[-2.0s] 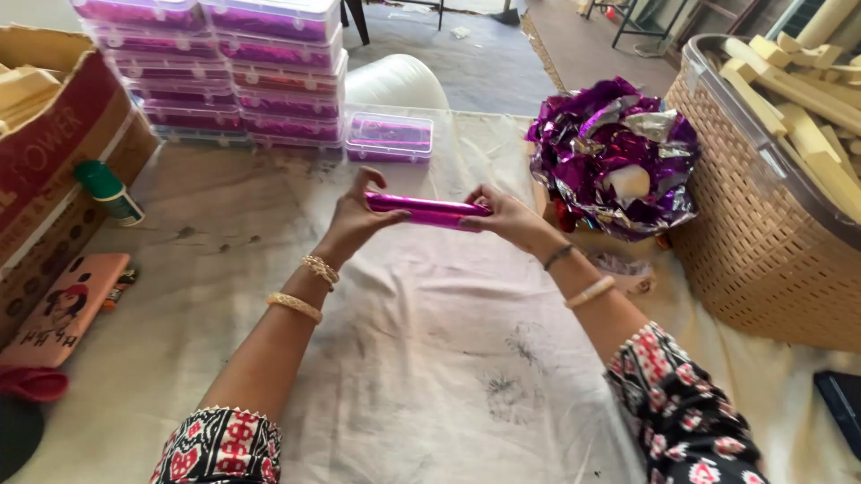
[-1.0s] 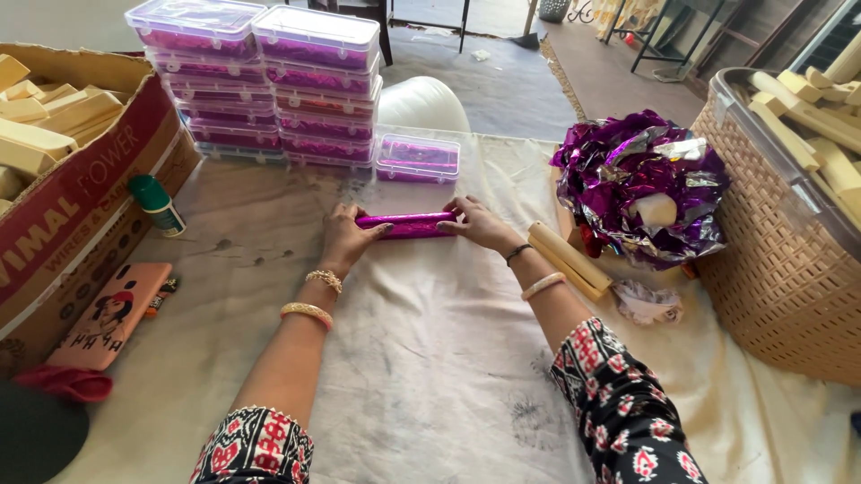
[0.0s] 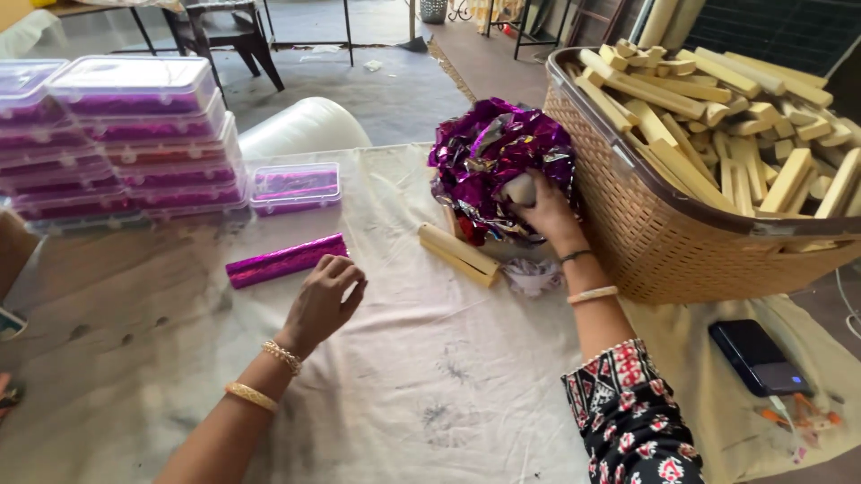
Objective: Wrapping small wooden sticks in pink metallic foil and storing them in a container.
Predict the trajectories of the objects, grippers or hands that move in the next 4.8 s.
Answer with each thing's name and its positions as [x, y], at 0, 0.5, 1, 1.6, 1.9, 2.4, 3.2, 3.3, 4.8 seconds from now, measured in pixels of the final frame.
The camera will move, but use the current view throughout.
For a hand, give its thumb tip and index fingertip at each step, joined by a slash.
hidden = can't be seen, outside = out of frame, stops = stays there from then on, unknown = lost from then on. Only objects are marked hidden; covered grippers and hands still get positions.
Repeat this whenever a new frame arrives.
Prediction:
pink and silver foil sheet: hidden [503, 140] [489, 149] [461, 170] [417, 246] [387, 296] [387, 315] [388, 314] [386, 335]
pair of wooden sticks: [459, 254] [459, 254] [459, 254] [459, 254] [459, 254] [449, 250] [428, 241] [430, 241] [376, 299]
left hand: [363, 283]/[360, 279] [495, 174]/[500, 154] [454, 129]/[459, 133] [411, 143]/[424, 138] [398, 200]/[404, 210] [322, 270]/[320, 262] [407, 361]/[399, 304] [406, 365]/[398, 310] [376, 326]/[364, 304]
right hand: [513, 203]/[528, 169] [514, 205]/[531, 166] [515, 196]/[540, 167] [511, 198]/[518, 176] [463, 205]/[459, 170] [400, 259]/[397, 243] [437, 252]/[443, 219] [437, 258]/[442, 223] [403, 317]/[385, 280]

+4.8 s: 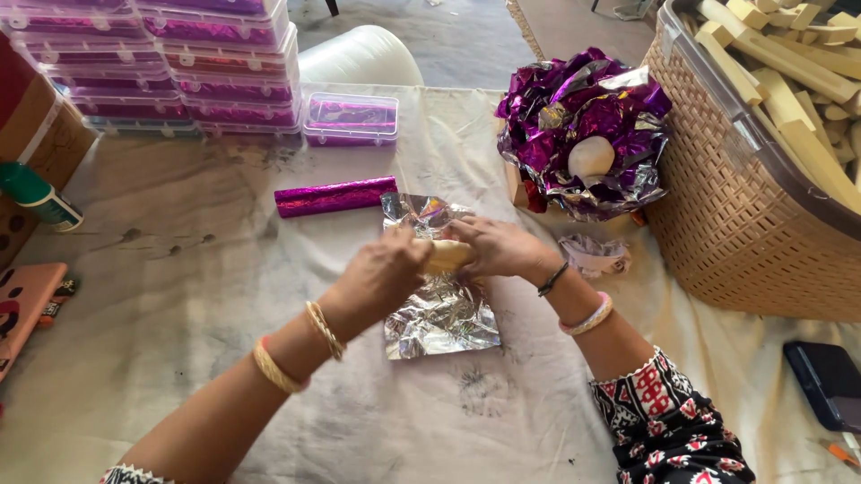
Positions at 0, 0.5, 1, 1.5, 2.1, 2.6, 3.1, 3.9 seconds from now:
left hand: [427, 281]/[417, 256] [399, 265]/[395, 241] [400, 279]/[397, 249] [402, 278]/[396, 251] [388, 229]/[383, 207] [398, 238]/[390, 216] [388, 274]/[395, 256] [389, 279]/[399, 273]
right hand: [454, 277]/[442, 234] [456, 272]/[446, 244] [454, 227]/[454, 199] [473, 202]/[476, 191] [466, 219]/[465, 191] [482, 241]/[471, 219] [479, 259]/[469, 246] [473, 275]/[471, 269]

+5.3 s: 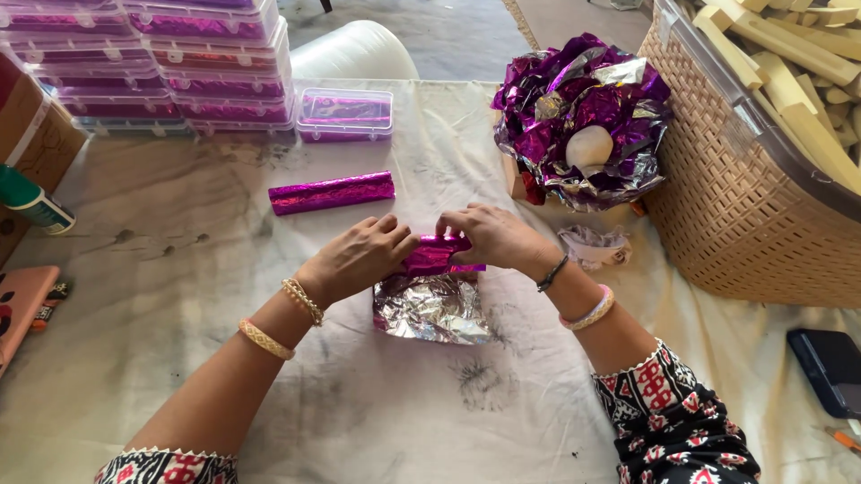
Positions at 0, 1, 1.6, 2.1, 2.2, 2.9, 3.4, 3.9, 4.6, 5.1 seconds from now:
pink and silver foil sheet: [430, 286] [430, 290] [430, 292] [431, 295] [428, 295] [430, 294] [437, 279] [431, 249] [435, 267] [460, 263]
left hand: [405, 256]/[408, 242] [383, 264]/[420, 238] [392, 275]/[405, 248] [385, 285]/[407, 242] [387, 278]/[407, 243] [389, 268]/[395, 244] [418, 333]/[417, 325] [418, 220]/[411, 210] [418, 330]/[454, 295] [457, 274]/[450, 266]
right hand: [455, 259]/[445, 236] [468, 267]/[438, 237] [474, 271]/[439, 241] [483, 270]/[460, 242] [480, 271]/[459, 244] [452, 263]/[448, 243] [452, 262]/[448, 249] [457, 254]/[457, 246] [463, 259]/[460, 247] [463, 247]/[457, 241]

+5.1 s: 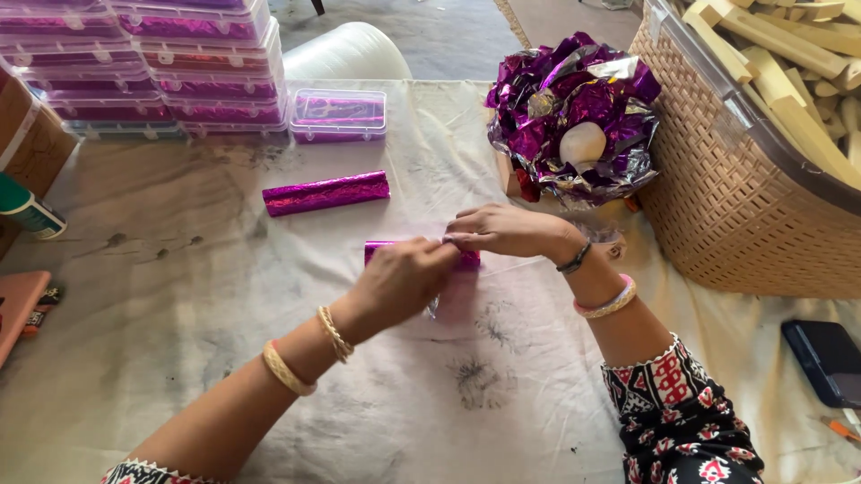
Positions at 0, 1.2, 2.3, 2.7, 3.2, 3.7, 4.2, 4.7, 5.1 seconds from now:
pink and silver foil sheet: [455, 259] [420, 245] [421, 244] [432, 245] [433, 252] [432, 259] [431, 271] [425, 265] [416, 242]
left hand: [452, 270]/[445, 263] [375, 232]/[374, 221] [360, 210]/[364, 203] [410, 268]/[427, 237] [421, 266]/[417, 245] [417, 280]/[420, 251] [422, 294]/[416, 260] [409, 279]/[412, 251] [410, 261]/[406, 233]
right hand: [458, 244]/[452, 238] [459, 243]/[467, 229] [455, 234]/[453, 210] [456, 234]/[459, 214] [453, 239]/[455, 219] [451, 246]/[449, 231] [457, 259]/[445, 260] [462, 239]/[461, 241] [436, 248]/[427, 232]

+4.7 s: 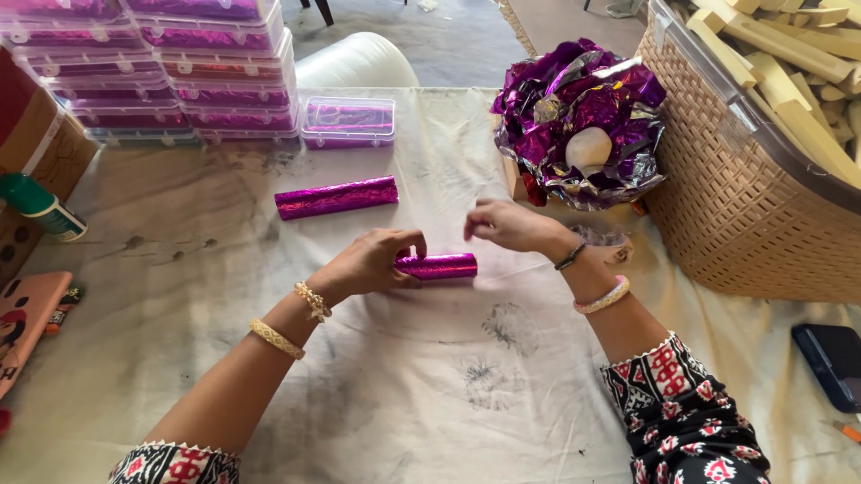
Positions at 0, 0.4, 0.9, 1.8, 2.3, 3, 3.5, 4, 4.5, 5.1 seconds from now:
pink and silver foil sheet: [430, 268] [422, 245] [419, 238] [428, 233] [426, 236] [439, 235] stops
left hand: [416, 281]/[418, 254] [416, 264]/[412, 236] [400, 244]/[384, 228] [401, 245]/[411, 219] [406, 242]/[393, 202] [387, 255]/[372, 230] [305, 261]/[274, 268] outside outside outside
right hand: [468, 242]/[466, 243] [441, 251]/[433, 235] [441, 233]/[441, 228] [459, 248]/[456, 223] [465, 233]/[462, 212] [484, 202]/[476, 199] [478, 193]/[474, 186] [481, 199]/[477, 192] [476, 207]/[472, 201] [478, 207]/[474, 199]

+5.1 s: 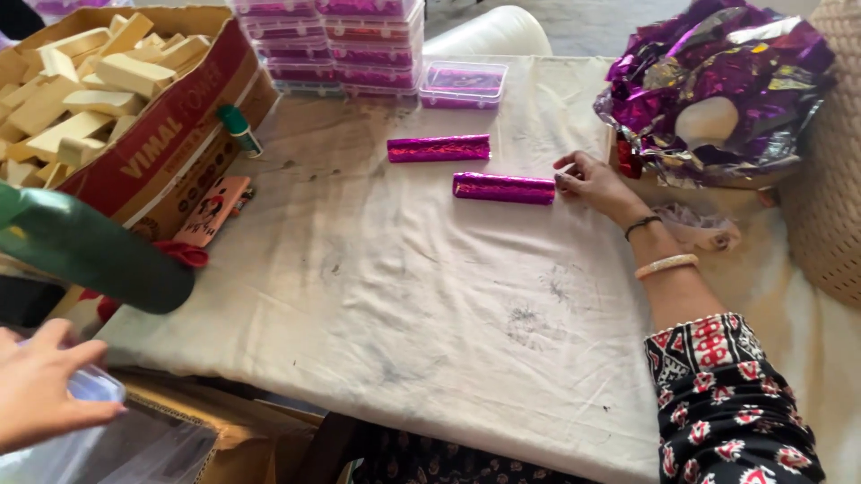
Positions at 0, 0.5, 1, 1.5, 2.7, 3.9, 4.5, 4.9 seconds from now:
empty clear plastic box: [83, 397] [457, 250] [549, 158] [559, 156] [547, 155] [562, 182] [563, 186] [549, 190]
left hand: [114, 413]/[89, 366] [432, 240]/[469, 204] [555, 204]/[526, 136] [536, 211]/[524, 169] [552, 225]/[519, 161] [527, 198]/[513, 158] [532, 203]/[525, 166] [512, 188]/[514, 165]
right hand: [557, 176]/[556, 169] [541, 142]/[492, 126] [584, 122]/[602, 109] [599, 122]/[621, 139] [611, 126]/[620, 158] [513, 184]/[507, 156] [524, 172]/[513, 150] [604, 142]/[589, 135]

